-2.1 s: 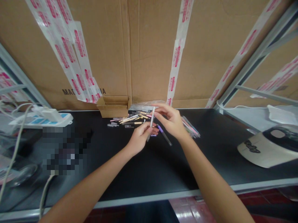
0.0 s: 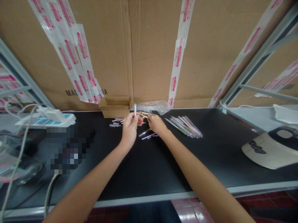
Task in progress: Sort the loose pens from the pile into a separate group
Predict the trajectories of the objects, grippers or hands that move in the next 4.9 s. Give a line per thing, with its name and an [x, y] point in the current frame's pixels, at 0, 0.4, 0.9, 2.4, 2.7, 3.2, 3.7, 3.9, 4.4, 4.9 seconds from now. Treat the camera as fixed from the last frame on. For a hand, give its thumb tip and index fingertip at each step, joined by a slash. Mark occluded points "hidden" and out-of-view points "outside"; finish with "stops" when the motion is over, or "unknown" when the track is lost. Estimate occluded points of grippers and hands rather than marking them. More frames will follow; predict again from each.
white pen with clear barrel: [136, 115] [137, 117] [150, 130] [145, 124] [143, 122] [142, 122] [141, 121] [140, 122] [136, 120] [129, 120]
left hand: [139, 115]/[140, 115] [143, 119]/[141, 121] [151, 139]/[150, 139] [149, 128]/[149, 131] [149, 125]/[148, 128] [149, 124]/[148, 127] [148, 123]/[148, 126] [146, 122]/[146, 125] [144, 121]/[144, 123] [131, 124]/[132, 124]
right hand: [151, 121]/[147, 122] [149, 123]/[147, 122] [156, 117]/[153, 117] [155, 123]/[153, 119] [151, 122]/[151, 119] [151, 121]/[151, 119] [149, 123]/[149, 121] [148, 123]/[147, 121] [145, 122]/[146, 119] [149, 118]/[151, 116]

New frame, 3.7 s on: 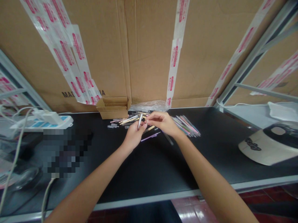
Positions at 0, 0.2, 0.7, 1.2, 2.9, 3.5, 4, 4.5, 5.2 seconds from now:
white pen with clear barrel: [140, 122] [138, 122] [134, 121] [127, 120] [134, 120] [133, 119] [131, 118] [138, 121] [149, 126]
left hand: [147, 124]/[146, 127] [145, 123]/[145, 126] [142, 121]/[143, 123] [130, 125]/[130, 125] [143, 122]/[141, 119] [144, 122]/[141, 121] [138, 120]/[137, 119] unknown
right hand: [147, 123]/[147, 121] [146, 124]/[145, 121] [143, 122]/[144, 119] [147, 118]/[149, 116] [141, 123]/[141, 119] [141, 125]/[142, 120] [144, 128]/[141, 127] [151, 116]/[150, 115] [155, 120]/[151, 120]

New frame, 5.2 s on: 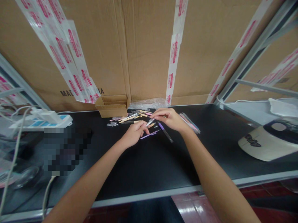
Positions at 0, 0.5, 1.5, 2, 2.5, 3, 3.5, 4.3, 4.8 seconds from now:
left hand: [148, 124]/[150, 128] [150, 126]/[148, 128] [147, 123]/[148, 130] [146, 124]/[149, 127] [144, 124]/[147, 126] [148, 122]/[146, 123] [146, 123]/[148, 128] [145, 125]/[146, 123] [146, 124]/[148, 121]
right hand: [154, 117]/[150, 118] [153, 118]/[153, 119] [151, 116]/[151, 116] [152, 116]/[152, 117] [149, 114]/[151, 115] [151, 112]/[149, 114] [148, 115]/[149, 117] [147, 118]/[147, 121] [149, 117]/[154, 124]

